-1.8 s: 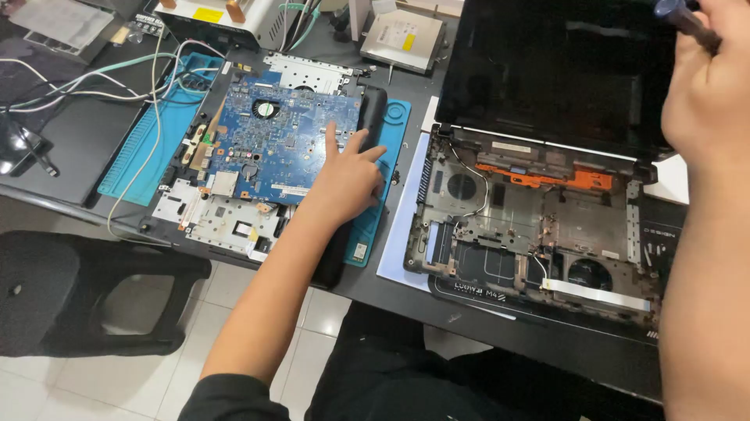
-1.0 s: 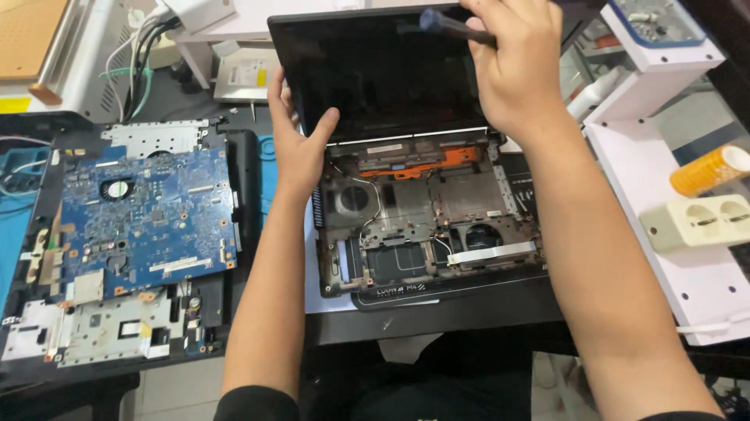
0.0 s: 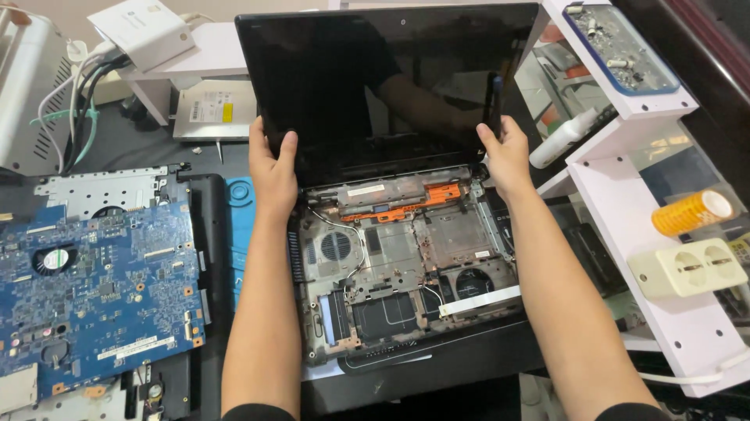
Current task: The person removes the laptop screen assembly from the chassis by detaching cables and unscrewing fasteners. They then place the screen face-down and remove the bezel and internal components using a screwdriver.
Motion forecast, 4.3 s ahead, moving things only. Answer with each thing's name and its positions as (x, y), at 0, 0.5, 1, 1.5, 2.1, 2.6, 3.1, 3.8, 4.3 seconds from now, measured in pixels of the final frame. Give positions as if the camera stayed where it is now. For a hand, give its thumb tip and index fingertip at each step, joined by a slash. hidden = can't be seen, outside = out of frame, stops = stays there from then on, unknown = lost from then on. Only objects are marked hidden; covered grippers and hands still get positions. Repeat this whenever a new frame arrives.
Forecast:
black laptop screen assembly: (387, 94) (373, 93) (377, 87) (395, 87) (395, 101) (389, 105) stops
dark screwdriver with blue cap: (496, 111) (486, 100) (500, 99) (523, 111) (520, 125) (538, 156) (478, 196) (464, 200) (459, 198)
left hand: (291, 135)/(274, 113) (294, 134)/(271, 97) (291, 134)/(271, 98) (299, 127)/(279, 100) (299, 131)/(290, 120) (299, 130)/(293, 126) stops
right hand: (479, 126)/(481, 122) (473, 118)/(475, 121) (479, 121)/(480, 125) (500, 133)/(503, 127) (500, 134)/(506, 131) (519, 164)/(531, 155) (487, 200)/(475, 174) (488, 197)/(479, 188) (486, 194)/(481, 188)

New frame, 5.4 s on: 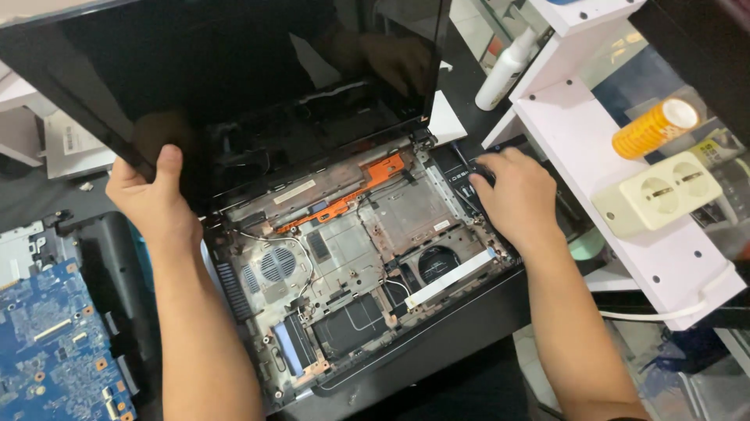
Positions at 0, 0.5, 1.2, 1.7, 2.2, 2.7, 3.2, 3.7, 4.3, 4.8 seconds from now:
black laptop screen assembly: (264, 82) (263, 82) (283, 117) (290, 123) (286, 122) (280, 117) stops
dark screwdriver with blue cap: (478, 171) (469, 178) (455, 190) (455, 190) (455, 190) (455, 190) (455, 190) (455, 190) hidden hidden
thin black antenna cable: (366, 228) (366, 228) (366, 228) (383, 238) (377, 233) (378, 201) (369, 210) (366, 208) (383, 209) (361, 206)
right hand: (472, 180)/(479, 165) (430, 158)/(425, 155) (393, 295)/(406, 285) (407, 266)/(413, 265) (390, 256)/(390, 250) (370, 180)/(365, 187) (361, 224)/(364, 216) (350, 218)/(361, 215) (391, 169)/(376, 170) (368, 195)/(369, 186)

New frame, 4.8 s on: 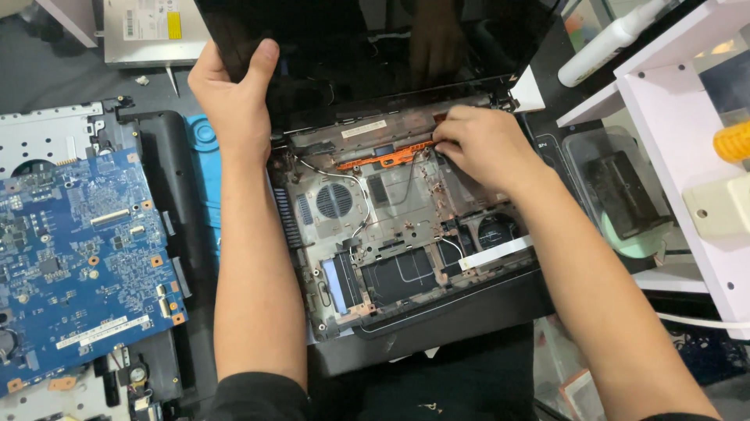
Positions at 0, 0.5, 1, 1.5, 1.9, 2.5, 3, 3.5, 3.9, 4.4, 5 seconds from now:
thin black antenna cable: (416, 161) (420, 172) (524, 120) (570, 91) (577, 90) (578, 97) (491, 145) (502, 145) (519, 150) (601, 169) (649, 76)
right hand: (439, 148)/(441, 138) (459, 141)/(454, 133) (524, 127)/(522, 121) (552, 97)/(551, 96) (555, 105)/(556, 105) (532, 119)/(530, 118) (491, 131)/(496, 120) (499, 127)/(507, 130) (516, 113)/(522, 116) (535, 114)/(538, 113) (729, 85)/(701, 82)

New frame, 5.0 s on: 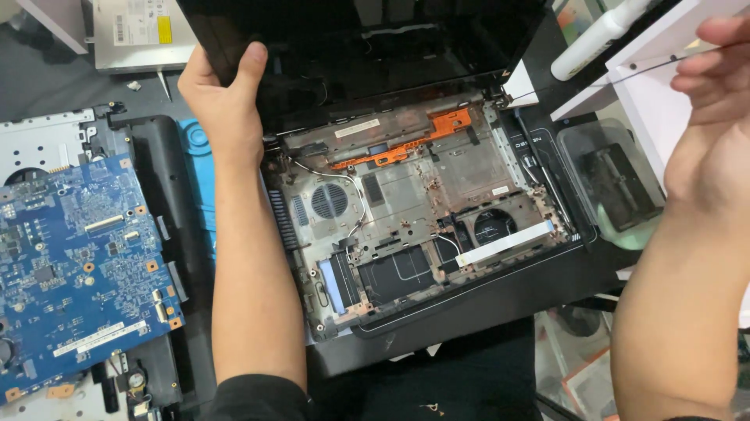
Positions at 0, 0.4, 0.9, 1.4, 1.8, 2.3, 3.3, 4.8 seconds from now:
black laptop screen assembly: (363, 41) (355, 30) (344, 11) (356, 20) (382, 36) (394, 55) stops
thin black antenna cable: (645, 70) (618, 73) (695, 26) (496, 162) (445, 190) stops
left hand: (259, 48)/(246, 38) (256, 50)/(241, 38) (248, 47)/(232, 28) (258, 45)/(244, 31) (260, 47)/(250, 39) (267, 48)/(260, 42) (268, 46)/(263, 48) (272, 45)/(265, 49)
right hand: (725, 78)/(697, 75) (610, 83)/(597, 76) (730, 2)/(702, 5) (486, 175)/(492, 131) (475, 247)/(581, 213) (444, 252)/(446, 244) (452, 247)/(459, 238) (457, 306)/(459, 271)

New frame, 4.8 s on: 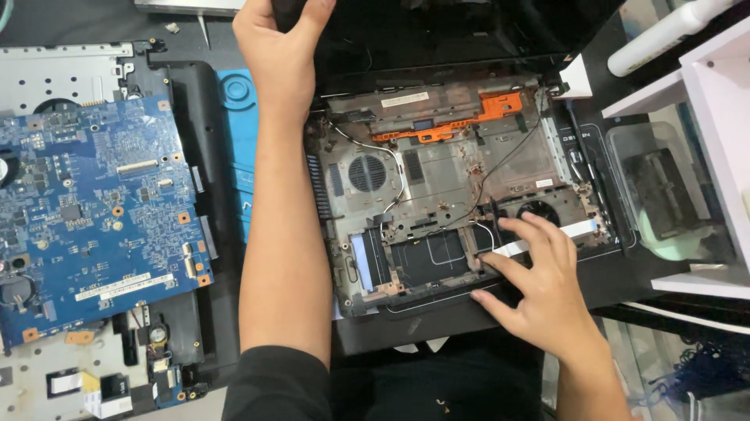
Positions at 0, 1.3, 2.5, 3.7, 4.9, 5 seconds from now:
black laptop screen assembly: (451, 26) outside (410, 10) outside outside (383, 2)
laptop bottom chassis: (451, 193) (504, 54) (511, 68) (474, 35) (481, 52) (477, 52)
white antenna cable: (395, 201) hidden (571, 71) (538, 76) (501, 68) (493, 72)
right hand: (479, 295)/(486, 259) (585, 46)/outside (555, 82)/(567, 82) (543, 79)/(547, 74) (491, 73)/(497, 84) (483, 85)/(489, 103)

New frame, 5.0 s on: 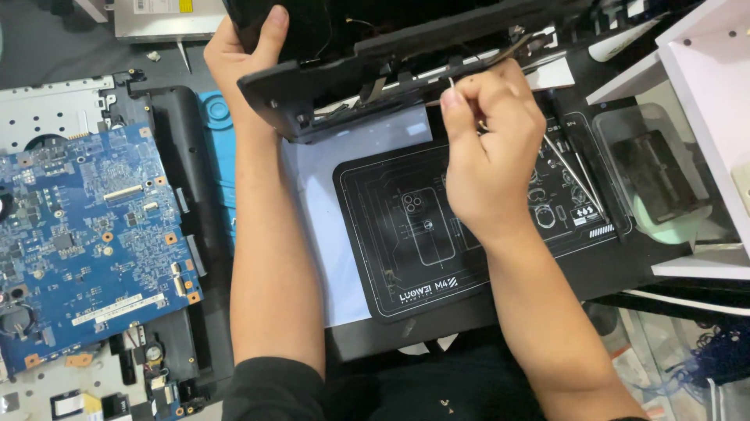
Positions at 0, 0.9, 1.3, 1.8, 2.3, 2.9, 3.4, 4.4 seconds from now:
black laptop screen assembly: (352, 18) (388, 34) (391, 31) (405, 35) (401, 39) (395, 29) (398, 33) (398, 35)
laptop bottom chassis: (445, 58) (471, 99) (467, 156) (445, 208) (438, 210) stops
white antenna cable: (452, 82) (410, 131) (376, 188) (366, 239) (364, 254) (361, 251) (360, 248) (373, 240)
left hand: (279, 12)/(277, 16) (278, 8)/(278, 18) (277, 10)/(276, 13) (283, 17)/(282, 18) (284, 23)/(282, 22) (281, 20)/(284, 21) (284, 21)/(284, 34) (285, 21)/(286, 24)
right hand: (447, 94)/(455, 112) (413, 131)/(425, 137) (401, 234)/(406, 223) (376, 306)/(384, 267) (464, 325)/(458, 297) (377, 232)/(378, 225) (376, 241)/(365, 232) (387, 240)/(386, 229)

